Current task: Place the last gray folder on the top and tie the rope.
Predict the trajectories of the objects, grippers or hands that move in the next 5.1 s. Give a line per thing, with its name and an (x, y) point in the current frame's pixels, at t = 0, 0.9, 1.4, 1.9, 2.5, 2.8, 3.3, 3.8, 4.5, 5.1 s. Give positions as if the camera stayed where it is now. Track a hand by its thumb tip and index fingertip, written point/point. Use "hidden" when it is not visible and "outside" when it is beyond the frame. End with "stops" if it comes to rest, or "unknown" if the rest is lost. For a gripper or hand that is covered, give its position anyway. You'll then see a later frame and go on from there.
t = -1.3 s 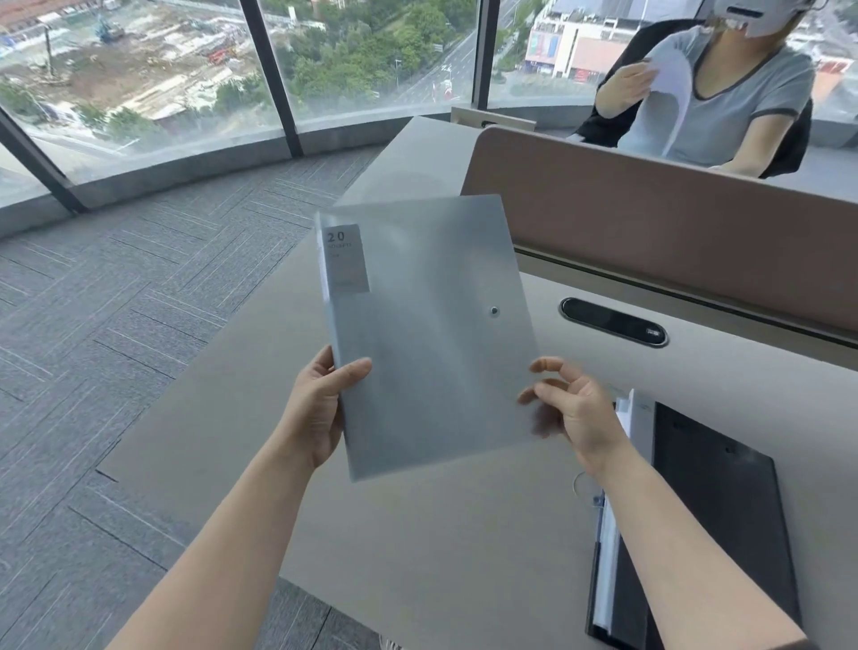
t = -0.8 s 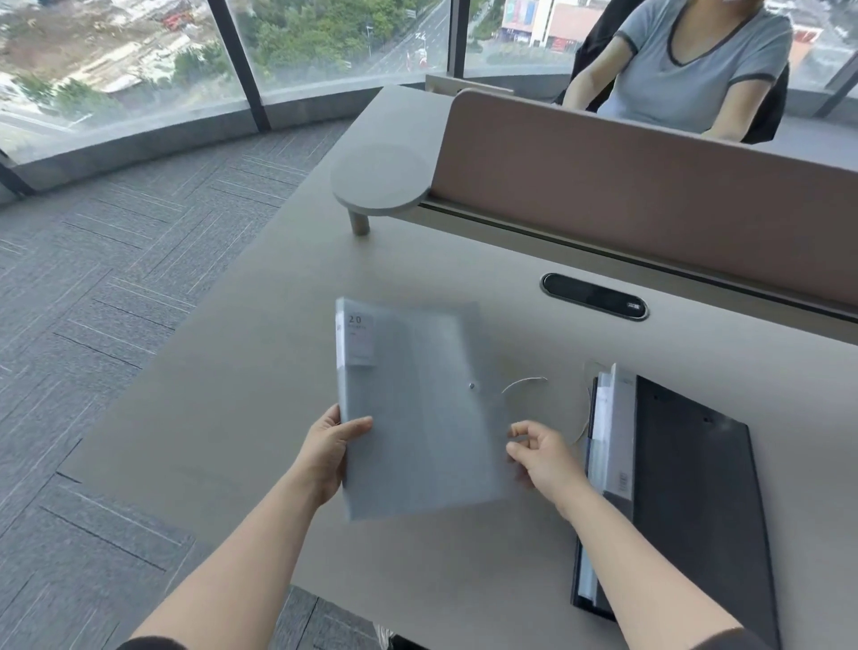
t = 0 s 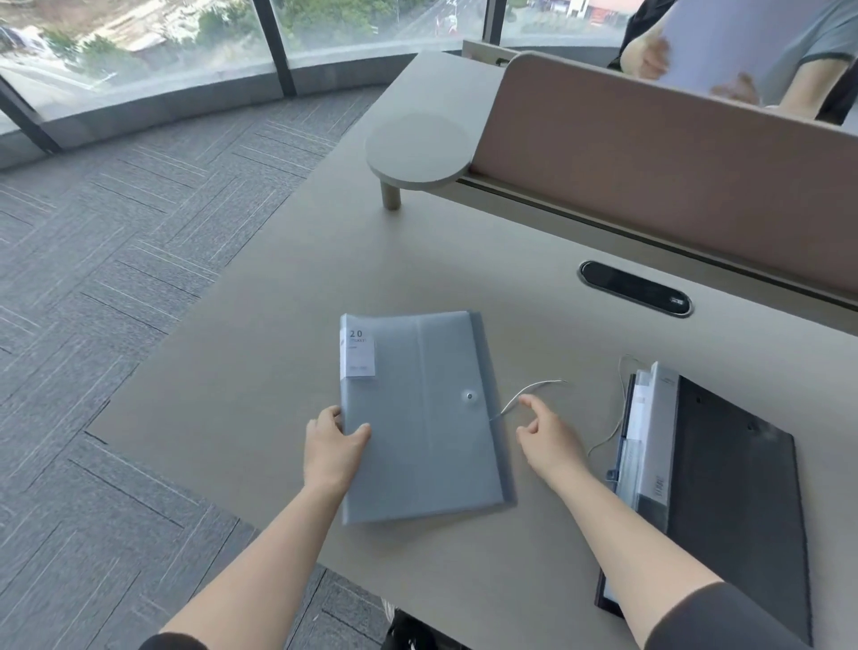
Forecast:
translucent gray folder with string tie: (421, 417) (420, 408) (420, 408) (420, 408) (420, 408) (420, 408) (423, 415) (425, 419) (495, 389) (683, 446)
left hand: (367, 426)/(350, 415) (459, 448)/(447, 386) (461, 447)/(449, 384) (460, 446)/(440, 380) (460, 446)/(442, 381) (458, 446)/(440, 382) (360, 419)/(342, 390) (362, 405)/(356, 427) (421, 360)/(420, 369) (606, 399)/(595, 408)
right hand: (526, 430)/(515, 400) (525, 404)/(516, 409) (474, 375)/(460, 374) (470, 408)/(460, 399) (481, 368)/(473, 361) (483, 368)/(480, 366) (516, 421)/(503, 430) (505, 436)/(505, 435) (589, 401)/(587, 411) (798, 496)/(790, 507)

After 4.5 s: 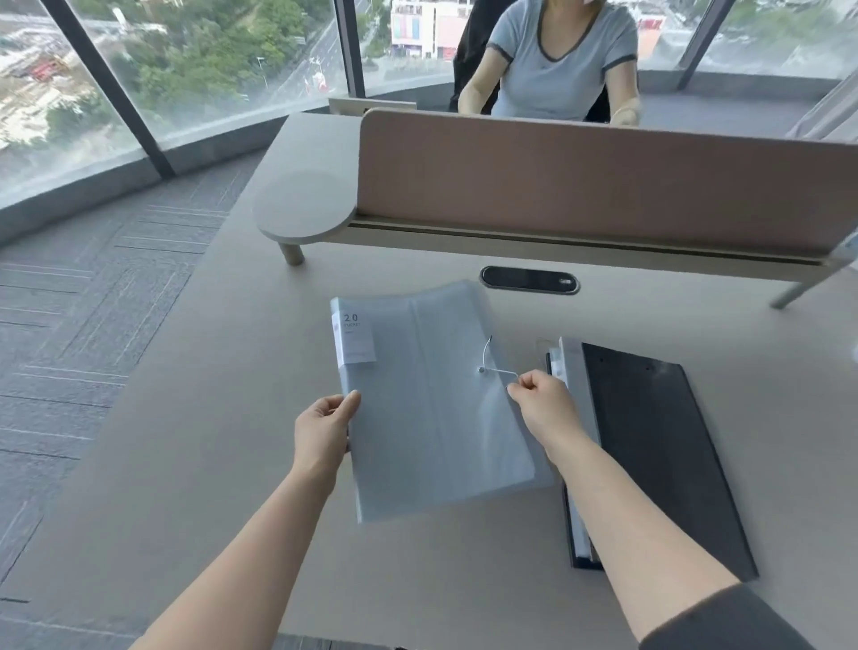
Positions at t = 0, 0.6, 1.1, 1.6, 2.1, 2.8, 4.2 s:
translucent gray folder with string tie: (433, 402) (597, 401) (650, 443) (654, 454) (653, 458) (645, 455) (610, 449)
stack of folders with black cover: (646, 453) (646, 453) (646, 453) (646, 453) (646, 453) (647, 571) (608, 563)
left hand: (358, 396)/(360, 406) (525, 381)/(521, 391) (582, 423)/(581, 430) (590, 433)/(591, 433) (589, 436)/(593, 433) (589, 431)/(572, 428) (552, 434)/(550, 436)
right hand: (515, 387)/(516, 396) (691, 412)/(688, 422) (735, 459)/(727, 466) (733, 476)/(734, 487) (720, 478)/(730, 490) (722, 479)/(714, 471) (680, 486)/(680, 491)

